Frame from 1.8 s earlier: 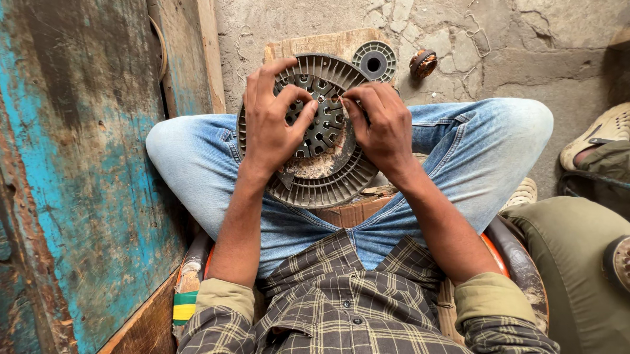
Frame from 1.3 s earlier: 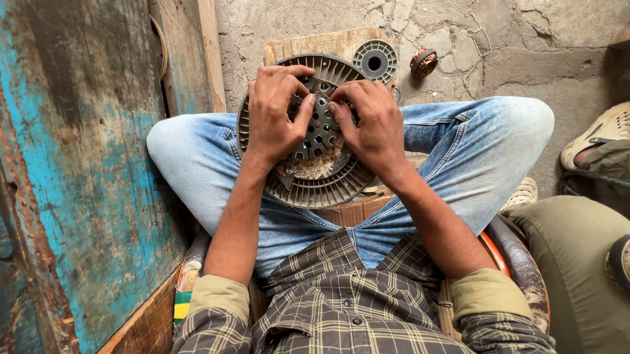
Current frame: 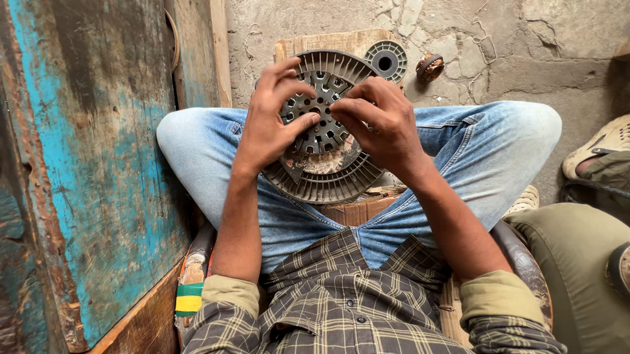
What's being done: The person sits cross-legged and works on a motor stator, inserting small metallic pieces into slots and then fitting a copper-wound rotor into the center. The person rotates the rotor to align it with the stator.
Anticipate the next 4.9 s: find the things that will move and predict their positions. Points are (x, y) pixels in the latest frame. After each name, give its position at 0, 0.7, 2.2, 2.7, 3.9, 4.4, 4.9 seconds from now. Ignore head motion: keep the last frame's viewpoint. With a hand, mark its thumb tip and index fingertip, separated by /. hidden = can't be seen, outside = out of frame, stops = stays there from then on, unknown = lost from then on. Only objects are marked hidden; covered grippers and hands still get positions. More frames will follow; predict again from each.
round slotted metal stator: (317, 112) (320, 117) (351, 118) (325, 108) (313, 135) (306, 131) (294, 121)
thin copper wire piece: hidden hidden (350, 127) (343, 119) (345, 136) (337, 132) (332, 136)
left hand: (321, 120)/(313, 96) (314, 107)/(291, 85) (348, 136)/(338, 100) (315, 111)/(298, 80) (298, 115)/(293, 85) (284, 112)/(284, 85) (277, 104)/(266, 76)
right hand: (336, 118)/(338, 108) (338, 131)/(340, 123) (355, 131)/(359, 122) (356, 130)/(356, 121) (370, 128)/(373, 123) (345, 142)/(341, 137) (346, 141)/(346, 135)

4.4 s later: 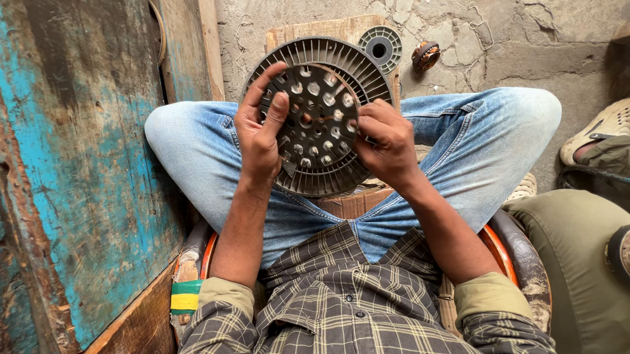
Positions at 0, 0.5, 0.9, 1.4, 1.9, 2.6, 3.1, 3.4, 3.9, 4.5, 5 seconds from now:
round slotted metal stator: (308, 118) (296, 109) (305, 112) (315, 115) (322, 119) (344, 126) (343, 124) (339, 127) (335, 128) (318, 119) (312, 119)
thin copper wire piece: (340, 119) (335, 123) (335, 120) (334, 116) (343, 121) (359, 84) (357, 85) (366, 99) hidden hidden (356, 132)
left hand: (285, 99)/(284, 70) (277, 90)/(265, 61) (290, 98)/(270, 68) (305, 103)/(290, 72) (313, 104)/(303, 77) (360, 131)/(332, 82) (370, 126)/(338, 80) (360, 123)/(321, 87) (356, 129)/(321, 90) (331, 122)/(300, 85) (328, 117)/(295, 82)
right hand: (348, 130)/(344, 124) (349, 128)/(350, 122) (352, 122)/(350, 123) (354, 125)/(356, 121) (358, 112)/(361, 108) (370, 87)/(375, 86) (364, 90)/(370, 85) (381, 103)/(383, 103) (402, 109)/(400, 105) (364, 127)/(359, 119) (362, 133)/(362, 124)

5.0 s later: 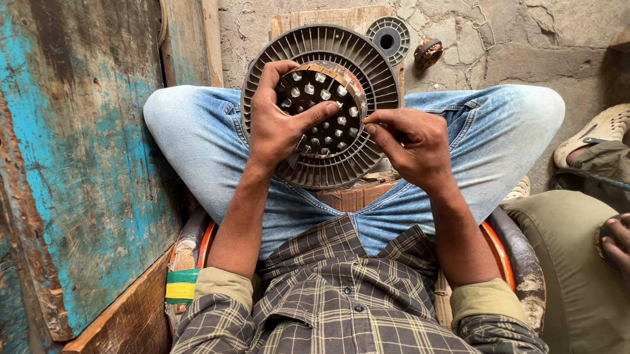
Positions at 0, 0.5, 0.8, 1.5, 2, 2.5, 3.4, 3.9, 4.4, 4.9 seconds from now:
left hand: (334, 109)/(301, 71) (344, 107)/(304, 70) (344, 105)/(302, 68) (346, 105)/(309, 67) (350, 115)/(312, 70) (347, 113)/(308, 73) (345, 116)/(310, 75) (336, 107)/(302, 70) (343, 108)/(305, 70) (345, 105)/(305, 67)
right hand: (368, 126)/(368, 117) (374, 120)/(373, 114) (363, 124)/(363, 119) (346, 121)/(351, 117) (347, 101)/(353, 96) (369, 104)/(375, 97) (358, 98)/(355, 97) (370, 118)/(368, 110) (374, 117)/(375, 115) (347, 135)/(349, 129)

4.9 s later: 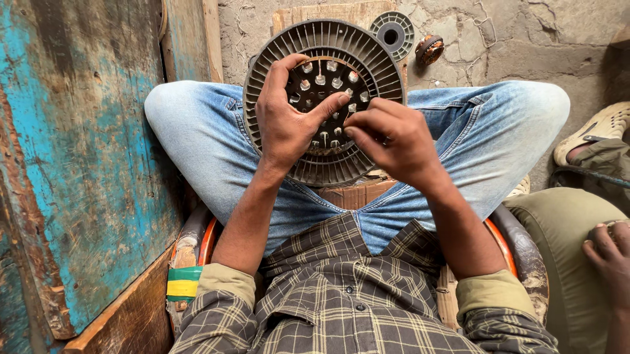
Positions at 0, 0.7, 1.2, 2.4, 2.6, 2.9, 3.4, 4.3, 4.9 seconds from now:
round slotted metal stator: (324, 104) (330, 108) (351, 87) (343, 77) (329, 72) (320, 77) (319, 73) (319, 71) (318, 68)
left hand: (347, 100)/(306, 61) (353, 109)/(313, 62) (362, 94)/(345, 40) (354, 88)/(345, 48) (341, 81)/(333, 51) (310, 88)/(336, 65) (307, 84)/(334, 62) (313, 81)/(332, 57) (316, 82)/(334, 54)
right hand: (348, 131)/(350, 125) (356, 89)/(364, 86) (383, 80)/(382, 76) (367, 68)/(364, 65) (366, 71)/(363, 67) (356, 71)/(354, 68) (362, 74)/(364, 66) (363, 80)/(368, 80) (363, 84)/(370, 79)

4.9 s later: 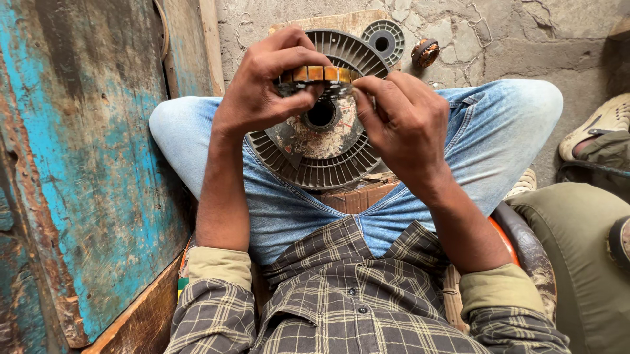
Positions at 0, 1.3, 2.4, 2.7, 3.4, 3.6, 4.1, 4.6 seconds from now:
round slotted metal stator: (313, 80) (319, 67) (317, 80) (321, 83) (318, 74) (315, 75) (313, 67) (316, 73)
left hand: (312, 93)/(328, 66) (329, 77)/(327, 51) (337, 97)/(336, 72) (340, 96)/(339, 66) (328, 86)/(327, 59) (325, 83)/(324, 58) (321, 70)/(315, 48) (330, 95)/(327, 50)
right hand: (356, 92)/(362, 87) (328, 95)/(331, 87) (344, 54)/(349, 54) (339, 63)/(336, 61) (364, 57)/(358, 56) (362, 67)/(360, 67) (330, 101)/(332, 93) (324, 99)/(327, 91)

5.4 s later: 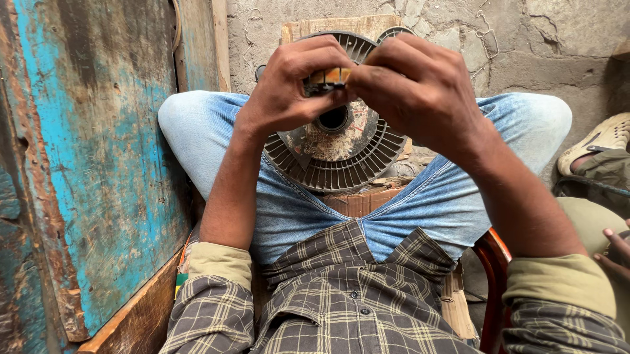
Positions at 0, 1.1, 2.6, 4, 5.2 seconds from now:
small grey plastic spool: (396, 36) (400, 51) (424, 50) stops
left hand: (354, 98)/(353, 79) (334, 107)/(342, 81) (334, 103)/(341, 77) (344, 95)/(355, 71) (345, 101)/(350, 68)
right hand: (357, 92)/(361, 82) (401, 43)/(402, 42) (502, 32)/outside (371, 72)/(371, 70) (375, 87)/(379, 80)

